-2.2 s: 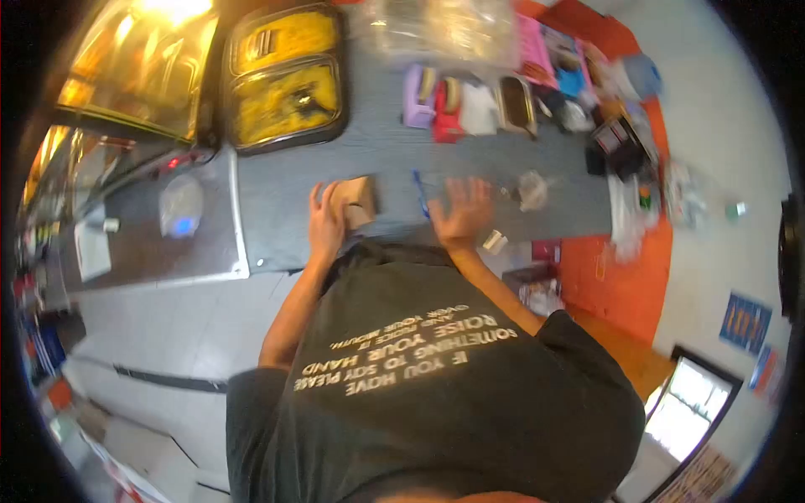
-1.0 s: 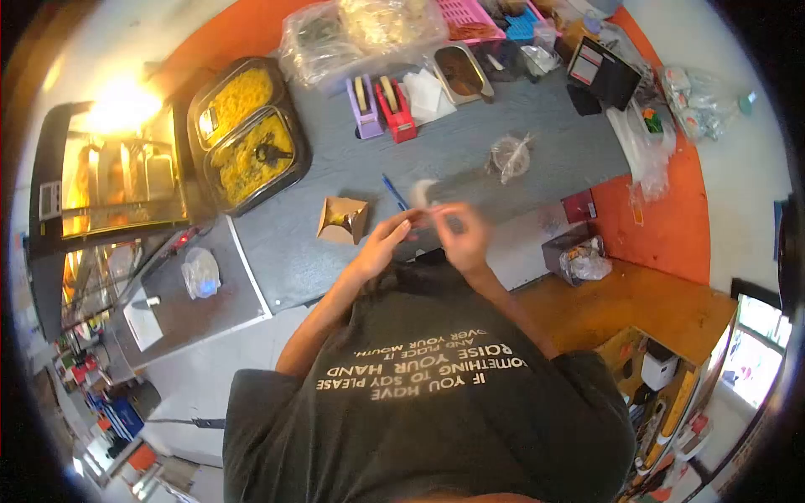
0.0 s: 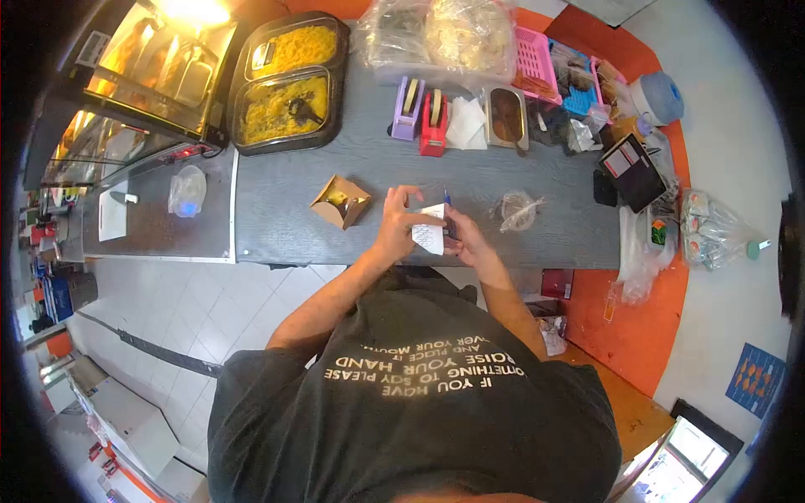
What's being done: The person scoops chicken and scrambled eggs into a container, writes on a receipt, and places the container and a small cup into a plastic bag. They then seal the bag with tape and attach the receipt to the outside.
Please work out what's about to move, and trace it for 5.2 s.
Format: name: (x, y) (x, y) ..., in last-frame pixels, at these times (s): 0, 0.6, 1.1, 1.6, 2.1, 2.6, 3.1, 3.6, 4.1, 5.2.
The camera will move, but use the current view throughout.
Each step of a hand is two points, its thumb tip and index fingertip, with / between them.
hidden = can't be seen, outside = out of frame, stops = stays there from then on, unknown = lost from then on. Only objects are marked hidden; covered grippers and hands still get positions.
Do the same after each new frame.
white paper receipt: (430, 229) (428, 210) (424, 202) (408, 198) (408, 198) (408, 198) (408, 198) (408, 198) (408, 198) (420, 165)
blue pen: (448, 211) (453, 188) (431, 189) (424, 196) stops
left hand: (430, 228)/(442, 218) (419, 228)/(435, 223) (418, 235)/(419, 201) (325, 213)/(311, 190) (329, 210)/(325, 196) (325, 203)/(323, 200) (328, 199)/(328, 195) (331, 202)/(329, 195) (328, 201)/(327, 195) (327, 197)/(321, 187)
right hand: (447, 207)/(441, 222) (434, 196)/(435, 188) (437, 201)/(433, 190) (385, 215)/(385, 190) (344, 205)/(347, 197) (337, 203)/(343, 198) (340, 202)/(345, 196) (341, 201)/(345, 195) (343, 189)/(344, 184) (430, 190)/(438, 187)

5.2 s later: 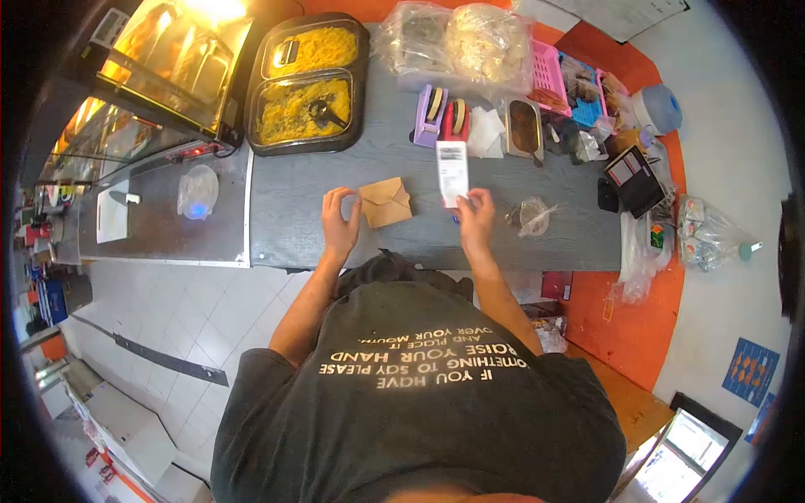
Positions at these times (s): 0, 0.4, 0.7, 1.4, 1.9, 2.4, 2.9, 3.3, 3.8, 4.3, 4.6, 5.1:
brown cardboard food box: (385, 201) (384, 202) (387, 203) (387, 201) (388, 201) (389, 201) (389, 201) (387, 204) (404, 202) (521, 219) (526, 220) (519, 216)
white paper receipt: (453, 174) (388, 205) (383, 204) (381, 202) (381, 202) (383, 202) (385, 202) (386, 204) (402, 204) (523, 222) stops
small plastic-wrapped cup: (533, 216) (533, 216) (533, 216) (533, 216) (533, 216) (533, 216) (533, 216) (533, 216) (532, 212) (569, 215) stops
left hand: (359, 202)/(353, 192) (387, 226)/(392, 202) (383, 231)/(391, 208) stops
right hand: (460, 198)/(467, 195) (414, 209)/(412, 210) (463, 138)/(460, 144) (456, 162)/(459, 169) (453, 157)/(452, 160) (431, 154)/(432, 157) (379, 181)/(383, 174) (387, 174)/(395, 163) (527, 215)/(555, 211) (595, 221)/(606, 216) (645, 302)/(641, 306) (644, 288)/(634, 289)

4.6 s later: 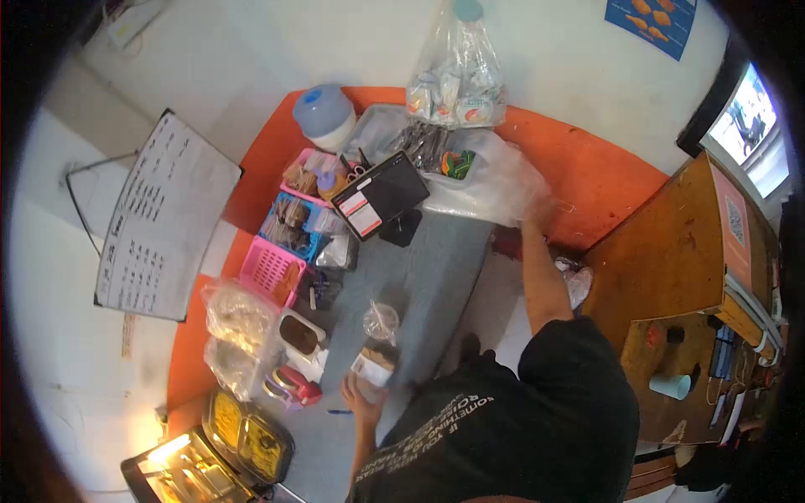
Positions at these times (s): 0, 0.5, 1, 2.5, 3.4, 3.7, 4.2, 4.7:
clear plastic carrier bag: hidden (522, 174) (531, 151) (446, 424) (490, 451) (461, 410) (495, 390) (502, 368)
left hand: (388, 392)/(352, 375) (366, 397)/(344, 387) (359, 328)/(351, 320) (443, 436)/(444, 429) (464, 457)/(470, 450) (471, 409)/(472, 396) (512, 400)/(510, 386) (491, 369)/(496, 365)
right hand: (538, 194)/(545, 198) (528, 180)/(529, 190) (533, 155)/(526, 152) (455, 455)/(456, 413) (494, 433)/(515, 420) (471, 436)/(490, 428) (512, 400)/(521, 393) (515, 389)/(527, 383)

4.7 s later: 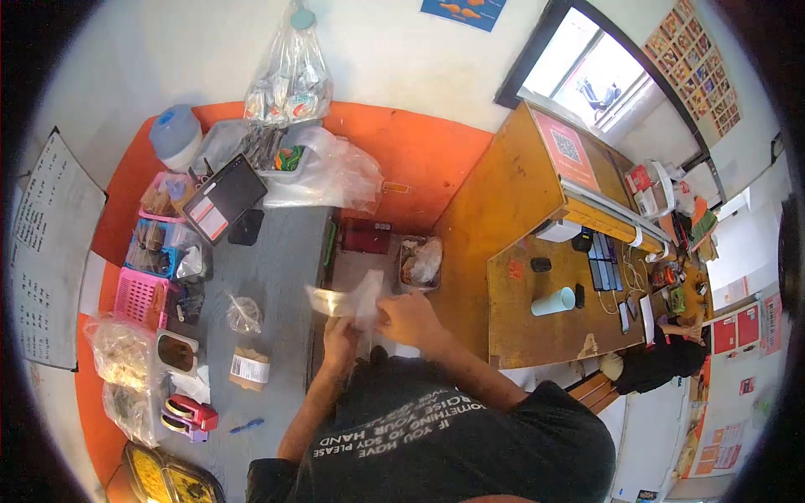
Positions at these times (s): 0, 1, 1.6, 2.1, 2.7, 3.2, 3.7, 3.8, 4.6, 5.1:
clear plastic carrier bag: (358, 308) (362, 281) (400, 332) (403, 303) (400, 308) (349, 331) (264, 457) (253, 458) (246, 484) (266, 497)
left hand: (349, 314)/(354, 309) (319, 300)/(309, 318) (359, 308)/(356, 299) (359, 319)/(355, 312) (364, 354)/(368, 352) (305, 389)/(287, 369) (248, 490)/(246, 481) (247, 488)/(242, 483) (249, 502)/(251, 497) outside
right hand: (378, 322)/(388, 314) (399, 299)/(410, 253) (444, 317)/(440, 312) (444, 324)/(444, 321) (441, 318)/(437, 319) (393, 285)/(377, 292) (280, 396)/(272, 389) (268, 414)/(257, 402) (252, 470)/(243, 473) (287, 470)/(251, 474)

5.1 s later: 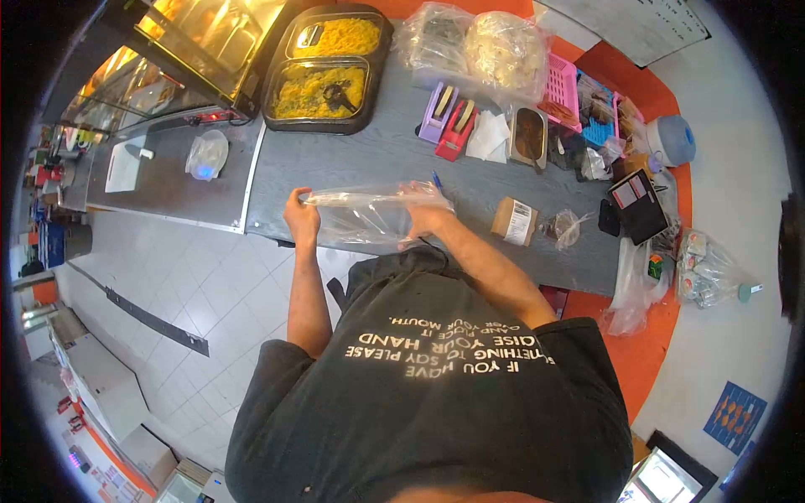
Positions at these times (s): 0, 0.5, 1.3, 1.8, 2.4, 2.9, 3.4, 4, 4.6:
brown cardboard food box: (514, 221) (514, 221) (511, 217) (398, 235) (401, 213) (401, 213) (406, 211) (405, 213) (396, 212)
white paper receipt: (518, 223) (518, 223) (514, 221) (411, 235) (400, 213) (400, 213) (403, 210) (400, 215) (390, 207)
clear plastic carrier bag: (371, 215) (388, 223) (397, 220) (384, 215) (392, 215) (413, 217) (414, 216) (409, 217) (400, 213)
left hand: (314, 194)/(311, 190) (398, 226)/(399, 204) (393, 234)/(387, 222) (355, 231)/(340, 219) (366, 227)/(335, 202) (379, 204)/(358, 185) (408, 236)/(412, 204) (407, 232)/(395, 197) (386, 214)/(364, 200)
right hand: (408, 249)/(393, 195) (423, 258)/(397, 207) (513, 244)/(515, 198) (419, 259)/(396, 210) (428, 229)/(426, 192) (599, 196)/(603, 190) (623, 167)/(625, 161) (600, 153)/(600, 153) (612, 147)/(615, 151)

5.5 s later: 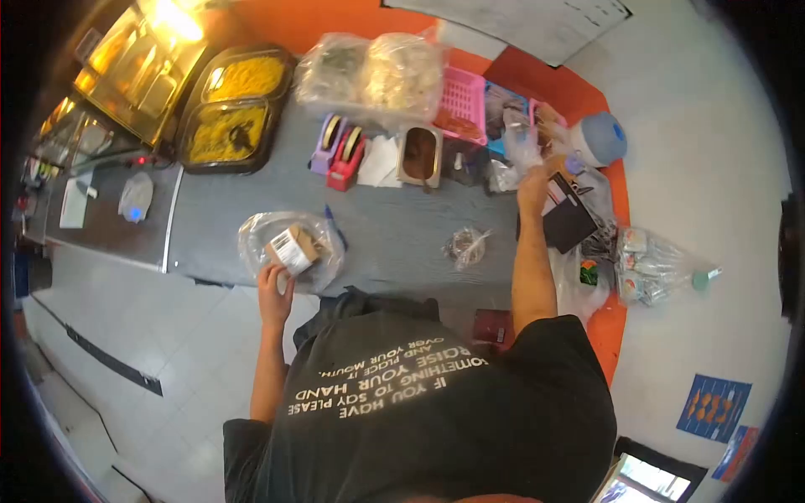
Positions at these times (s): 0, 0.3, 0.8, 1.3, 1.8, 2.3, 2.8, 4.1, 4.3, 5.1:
brown cardboard food box: (293, 249) (302, 249) (313, 250) (325, 235) (315, 239) (307, 245) (294, 249) (292, 249) (292, 248) (276, 262)
white paper receipt: (291, 251) (292, 251) (302, 246) hidden hidden hidden (290, 253) (291, 250) (289, 250) (276, 265)
clear plastic carrier bag: (292, 250) (298, 246) (314, 250) (324, 245) (313, 247) (307, 250) (293, 250) (292, 257) (294, 251) (268, 259)
small clear plastic packet: (521, 141) (516, 165) hidden hidden hidden hidden hidden hidden hidden hidden
wrapped dark plastic cutlery: hidden hidden hidden hidden (610, 206) (599, 191) (633, 184) (282, 267) (274, 255) (252, 262)
left hand: (292, 278)/(284, 267) (308, 260)/(301, 250) (341, 254)/(334, 248) (360, 226)/(353, 217) (347, 233)/(341, 228) (345, 237)/(337, 232) (262, 268)/(229, 281) (227, 275)/(234, 279) (229, 271)/(235, 275) (191, 262)/(184, 265)
right hand: (525, 170)/(526, 166) (489, 177)/(501, 181) (589, 196)/(588, 195) (594, 231)/(594, 225) (605, 206)/(615, 203) (590, 188)/(597, 198) (637, 180)/(632, 174) (321, 236)/(328, 223) (321, 225)/(329, 224) (298, 215)/(273, 213)

